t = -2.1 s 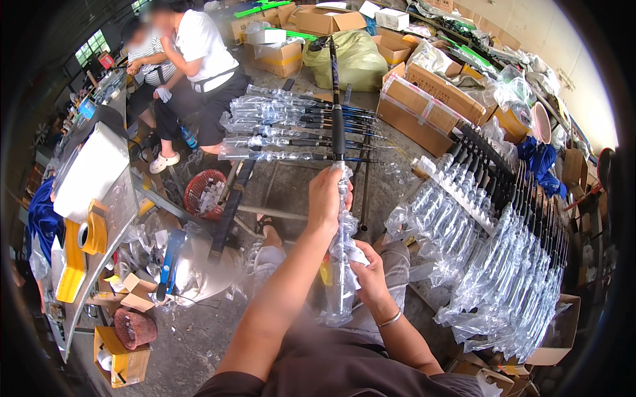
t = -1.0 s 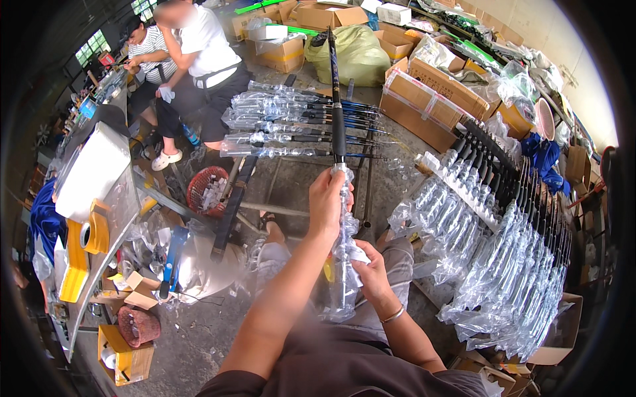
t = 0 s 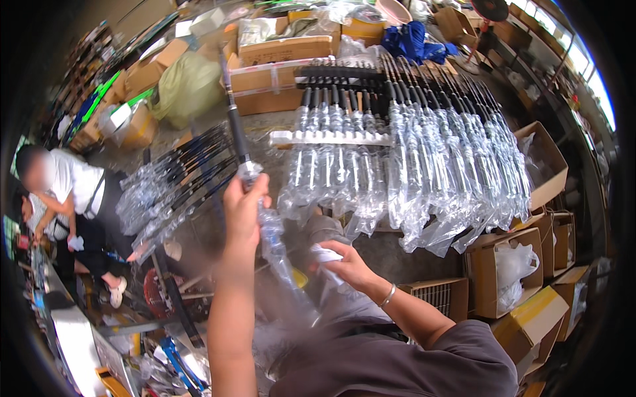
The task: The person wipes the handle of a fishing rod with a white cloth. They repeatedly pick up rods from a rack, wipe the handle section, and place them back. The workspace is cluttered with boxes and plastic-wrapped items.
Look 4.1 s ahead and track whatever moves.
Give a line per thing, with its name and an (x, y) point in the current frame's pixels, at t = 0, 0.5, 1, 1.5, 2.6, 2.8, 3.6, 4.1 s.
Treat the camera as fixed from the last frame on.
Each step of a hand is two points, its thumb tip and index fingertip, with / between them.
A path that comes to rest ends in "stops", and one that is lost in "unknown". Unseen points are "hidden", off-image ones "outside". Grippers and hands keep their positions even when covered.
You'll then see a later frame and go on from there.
black fishing rod with plastic-wrapped handle: (249, 177) (363, 119) (379, 118) (377, 116) (382, 115) stops
white cloth: (326, 255) (336, 261) hidden hidden hidden hidden (334, 263) (338, 262)
left hand: (261, 174)/(261, 173) (373, 115)/(365, 117) (388, 116)/(381, 119) (388, 115)/(380, 118) (384, 136)/(374, 118) (387, 138)/(378, 119) (387, 161)/(375, 152) (394, 166)/(381, 157)
right hand: (320, 262)/(313, 250) (331, 266)/(325, 258) (329, 263)/(323, 255) (326, 265)/(320, 256) (326, 264)/(322, 255) (328, 263)/(324, 255) (329, 260)/(325, 250) (331, 260)/(327, 249)

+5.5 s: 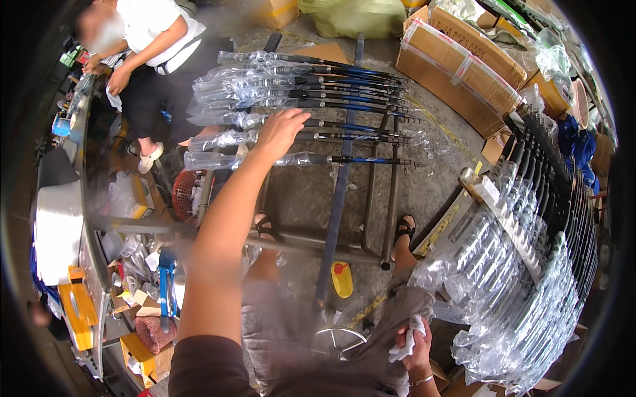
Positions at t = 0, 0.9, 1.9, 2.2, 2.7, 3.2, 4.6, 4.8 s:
blue and black fishing rod with plastic-wrapped handle: (310, 123) hidden (172, 234) (182, 206) (136, 203) (154, 250) outside (314, 391)
white cloth: (407, 339) (388, 326) (347, 361) (341, 354) (345, 345) (350, 333) outside outside
left hand: (300, 129)/(305, 115) (97, 26)/outside outside outside/(219, 389) (154, 374)/(193, 353) (239, 343)/(236, 316) (298, 394)/(276, 379) outside/(284, 377)
right hand: (415, 329)/(415, 316) (387, 324)/(391, 304) (352, 346)/(335, 334) (345, 337)/(330, 328) (348, 328)/(342, 316) (346, 324)/(339, 312) outside outside

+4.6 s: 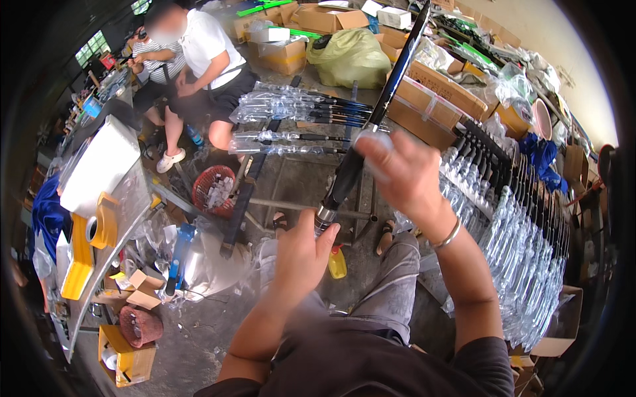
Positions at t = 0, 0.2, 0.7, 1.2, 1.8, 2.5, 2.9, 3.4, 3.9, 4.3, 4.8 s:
blue and black fishing rod with plastic-wrapped handle: (346, 177) (354, 164) (358, 189) (356, 207) (367, 211) (367, 207) (375, 203) (383, 190) (379, 197) stops
white cloth: (374, 151) (351, 184) (385, 161) (376, 183) (395, 185) (381, 200) (399, 190) (378, 206) (384, 198) (388, 210) (407, 191)
left hand: (336, 229)/(321, 218) (336, 230)/(325, 220) (343, 255)/(343, 235) (324, 249)/(339, 270) (329, 254)/(342, 278) (353, 255)/(354, 252) (353, 252)/(348, 240) (347, 239)/(341, 215) (338, 238)/(335, 215) (345, 243)/(339, 218) (351, 243)/(346, 222)
right hand: (375, 158)/(361, 138) (360, 196)/(346, 181) (382, 172)/(373, 153) (375, 199)/(364, 182) (384, 199)/(384, 181) (378, 210)/(375, 197) (395, 193)/(397, 179) (380, 217)/(379, 202) (384, 212)/(383, 194) (387, 215)/(388, 199) (401, 196)/(404, 181)

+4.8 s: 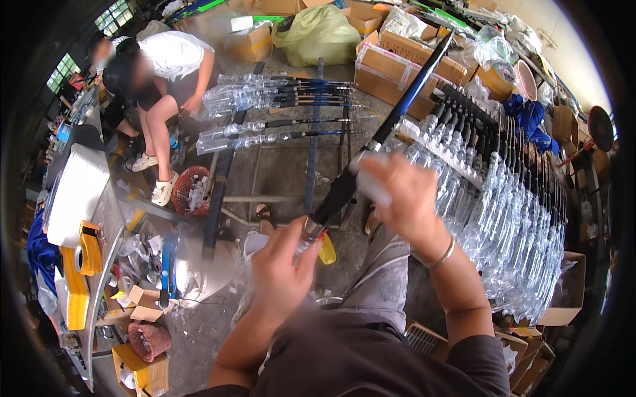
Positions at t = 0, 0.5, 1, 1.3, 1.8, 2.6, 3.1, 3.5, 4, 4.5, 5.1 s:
blue and black fishing rod with plastic-wrapped handle: (341, 191) (344, 190) (346, 181) (349, 181) (340, 193) (331, 215) (328, 200) (336, 197) (334, 202) (340, 196) (344, 194)
white cloth: (370, 177) (373, 175) (339, 205) (346, 198) (365, 177) (354, 210) (341, 221) (359, 180) (357, 186) (361, 189) (355, 191)
left hand: (316, 241)/(306, 219) (318, 248)/(312, 229) (320, 239)/(312, 220) (317, 243)/(321, 231) (327, 260)/(325, 257) (286, 253)/(306, 291) (289, 251)/(311, 283) (309, 243)/(323, 261) (323, 256)/(326, 244) (323, 251)/(319, 239) (320, 244)/(308, 227)
right hand: (365, 182)/(364, 166) (360, 189)/(361, 173) (347, 215)/(344, 201) (352, 211)/(346, 197) (362, 190)/(355, 171) (346, 217)/(344, 202) (333, 229)/(330, 214) (356, 188)/(355, 168) (356, 193)/(351, 175) (361, 199)/(356, 180) (356, 206)/(353, 192)

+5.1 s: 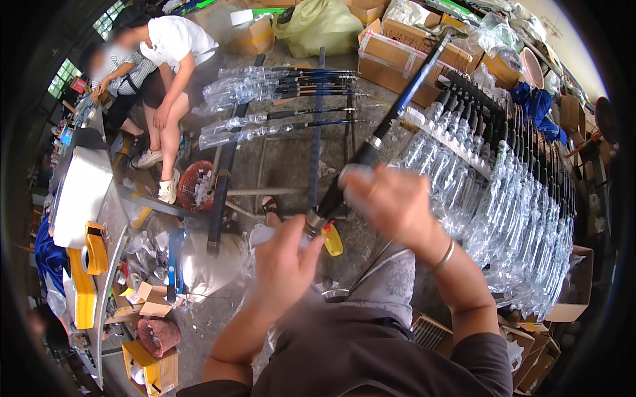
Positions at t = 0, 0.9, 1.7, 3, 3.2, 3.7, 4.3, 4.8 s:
blue and black fishing rod with plastic-wrapped handle: (344, 184) (336, 188) (340, 199) (343, 217) (337, 210) (338, 217) (338, 222) (324, 198)
white cloth: (355, 181) (362, 174) (371, 165) (398, 120) (395, 137) (390, 127) (363, 174) (366, 158)
left hand: (320, 236)/(307, 219) (307, 236)/(294, 221) (307, 252)/(295, 230) (306, 263)/(320, 272) (311, 263)/(305, 250) (306, 275)/(315, 272) (297, 271)/(317, 289) (292, 250)/(278, 230)
right hand: (357, 196)/(352, 181) (368, 183)/(358, 163) (383, 175)/(367, 154) (414, 133)/(392, 110) (404, 151)/(387, 125) (400, 141)/(384, 116) (367, 180)/(352, 166) (378, 171)/(360, 144)

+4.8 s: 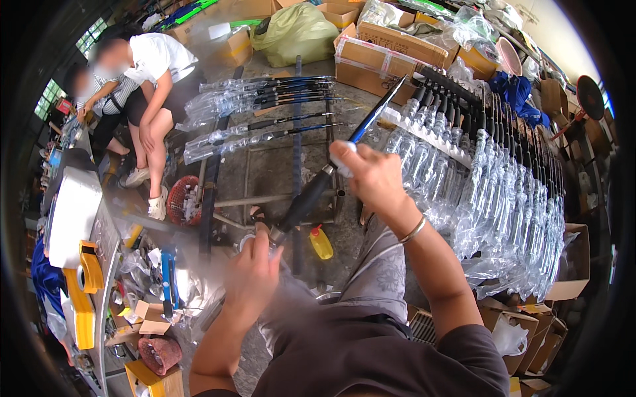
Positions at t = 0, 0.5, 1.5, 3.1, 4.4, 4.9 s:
blue and black fishing rod with plastic-wrapped handle: (305, 200) (306, 227) (255, 196) (295, 218) (242, 184) (210, 161)
white cloth: (343, 158) (377, 117) (343, 188) (305, 164) (346, 185) (339, 226)
left hand: (279, 253)/(264, 235) (286, 279)/(278, 269) (253, 246)/(255, 240) (285, 277)/(294, 277) (257, 237)/(252, 230) (232, 206)/(236, 199)
right hand: (357, 170)/(336, 145) (387, 127)/(367, 107) (358, 171)/(342, 166) (317, 174)/(291, 165) (341, 180)/(346, 161) (340, 204)/(334, 207)

